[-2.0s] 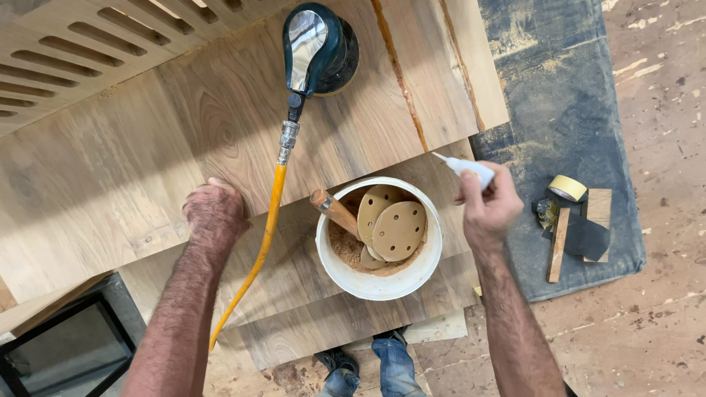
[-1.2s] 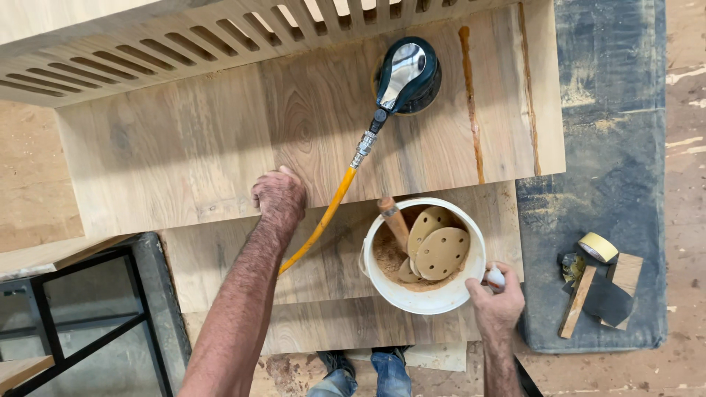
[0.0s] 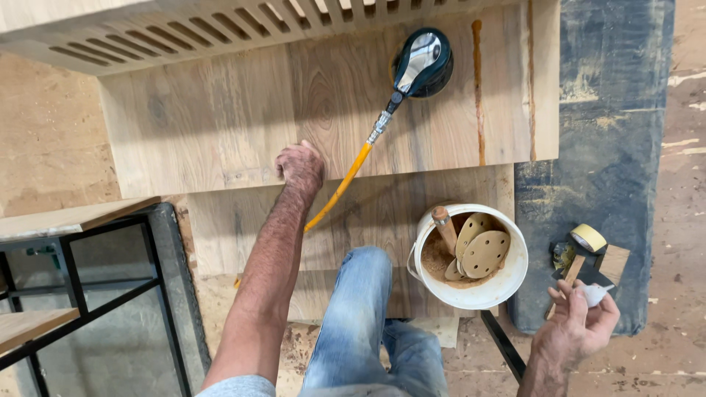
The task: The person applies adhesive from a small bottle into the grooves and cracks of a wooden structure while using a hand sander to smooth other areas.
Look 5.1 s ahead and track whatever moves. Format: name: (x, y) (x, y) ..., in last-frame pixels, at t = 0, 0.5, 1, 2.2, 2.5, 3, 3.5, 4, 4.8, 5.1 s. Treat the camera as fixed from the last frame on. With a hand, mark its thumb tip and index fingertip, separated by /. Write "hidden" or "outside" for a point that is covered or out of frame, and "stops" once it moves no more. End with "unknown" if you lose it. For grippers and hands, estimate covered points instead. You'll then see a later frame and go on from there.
small white glue bottle: (593, 294) (628, 272) (549, 137) (454, 37) (453, 36) (453, 44) (451, 55) (454, 74) (455, 102) (456, 115)
teal pneumatic sander with orange hose: (422, 63) (422, 63) (422, 63) (298, 132) stops
left hand: (304, 165)/(305, 141) (306, 171)/(307, 142) (443, 73)/(394, 34) (313, 143)/(276, 111) (275, 117)/(261, 105) (247, 133)/(226, 121) stops
right hand: (582, 290)/(599, 291) (613, 263)/(633, 264) (533, 142)/(559, 131) (449, 36)/(455, 31) (447, 36)/(454, 31) (447, 42)/(454, 37) (448, 53)/(453, 50) (450, 73)/(455, 68) (452, 99)/(456, 95) (453, 113)/(458, 108)

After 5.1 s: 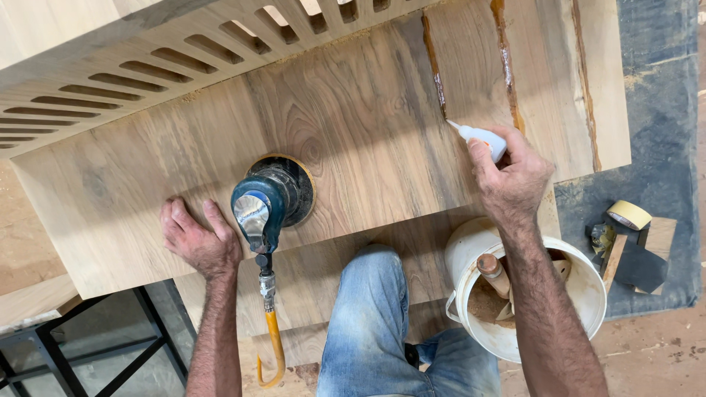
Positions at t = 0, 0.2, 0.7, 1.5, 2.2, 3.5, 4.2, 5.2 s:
small white glue bottle: (482, 141) (483, 150) (486, 160) (491, 168) (499, 188) (501, 206) (524, 222) (435, 148)
right hand: (478, 140)/(483, 131) (478, 147)/(484, 139) (484, 160)/(489, 149) (487, 166)/(493, 158) (493, 185)/(501, 179) (501, 204)/(507, 196) (516, 224)/(527, 217) (432, 153)/(436, 133)

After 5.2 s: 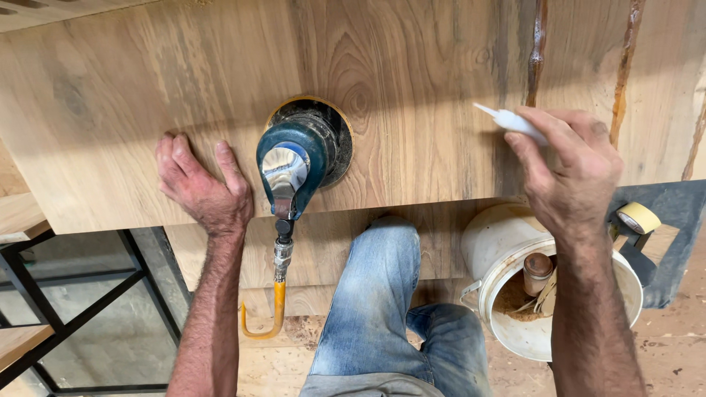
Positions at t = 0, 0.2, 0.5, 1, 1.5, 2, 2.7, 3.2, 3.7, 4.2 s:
small white glue bottle: (517, 125) (506, 113) (502, 116) (499, 120) (494, 131) (494, 151) (493, 182) (493, 207) (498, 234) (302, 170)
right hand: (509, 130)/(525, 106) (501, 115)/(511, 101) (499, 121)/(509, 101) (498, 123)/(505, 110) (493, 134)/(500, 119) (495, 154)/(501, 139) (495, 185)/(497, 170) (494, 209)/(495, 197) (473, 237)/(499, 225) (233, 183)/(301, 139)

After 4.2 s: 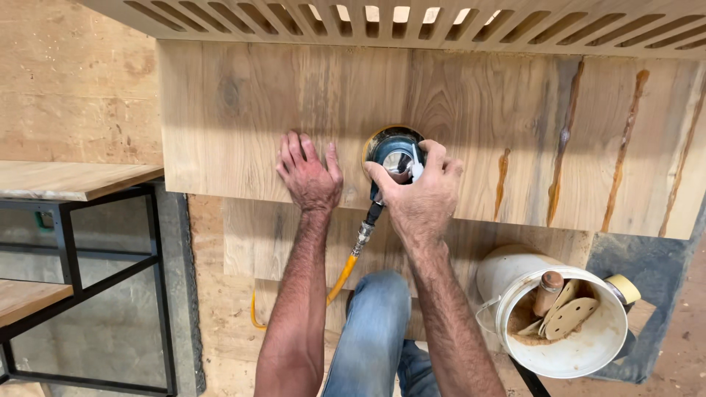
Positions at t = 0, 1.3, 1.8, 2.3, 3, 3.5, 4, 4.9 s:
small white glue bottle: (417, 167) (438, 229) (500, 170) (491, 150) (488, 124) (486, 138) (483, 152) (480, 181)
teal pneumatic sander with orange hose: (395, 160) (354, 145) stops
left hand: (333, 145)/(306, 136) (310, 150)/(300, 137) (313, 150)/(302, 136) stops
right hand: (364, 167)/(422, 146) (439, 234)/(424, 233) (492, 177)/(501, 161) (490, 158)/(494, 143) (491, 130)/(493, 120) (493, 143)/(492, 134) (489, 155)/(486, 147) (486, 184)/(484, 176)

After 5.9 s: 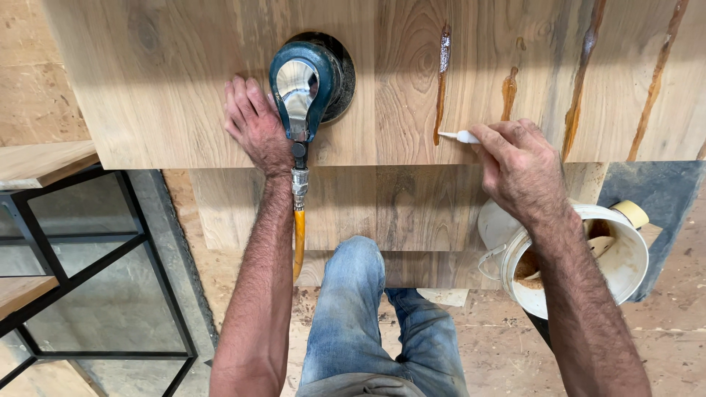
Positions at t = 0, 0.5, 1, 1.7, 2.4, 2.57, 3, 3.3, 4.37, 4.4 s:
small white glue bottle: (469, 137) (465, 160) (464, 144) (429, 129) (397, 140) (396, 142) (395, 157) (416, 119) outside outside
right hand: (475, 141)/(474, 131) (480, 165)/(467, 151) (468, 152)/(469, 135) (420, 135)/(428, 120) (403, 144)/(398, 131) (404, 145)/(397, 132) (405, 159)/(394, 147) (424, 129)/(423, 114) outside outside

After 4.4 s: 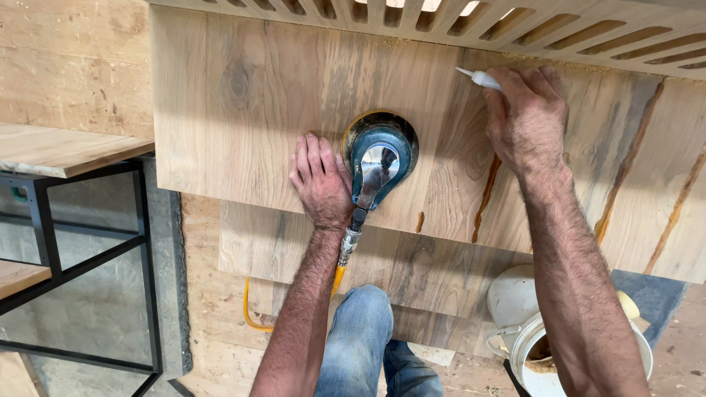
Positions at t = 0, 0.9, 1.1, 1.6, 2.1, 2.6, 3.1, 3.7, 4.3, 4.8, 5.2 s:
small white glue bottle: (485, 79) (477, 112) (475, 119) (470, 139) (464, 163) (460, 178) (459, 218) (501, 366) (503, 377) (496, 347) (477, 211)
teal pneumatic sander with orange hose: (379, 158) (379, 158) (379, 158) (379, 158) (379, 158) (379, 158) (379, 158) (375, 179) (301, 290) (311, 271) (311, 271)
left hand: (335, 155)/(322, 138) (336, 155)/(322, 139) (336, 155)/(322, 138) (340, 155)/(325, 139) (340, 155)/(325, 140) (338, 154)/(324, 139) (335, 154)/(322, 138) (385, 202)/(364, 153) (320, 307)/(290, 281) (309, 264)/(272, 254) (194, 166)/(216, 188)
right hand: (489, 83)/(490, 71) (493, 122)/(480, 105) (492, 128)/(481, 113) (474, 145)/(474, 134) (469, 167)/(469, 159) (463, 182)/(465, 173) (457, 224)/(460, 213) (492, 373)/(499, 353) (497, 387)/(508, 368) (488, 354)/(501, 334) (472, 215)/(482, 208)

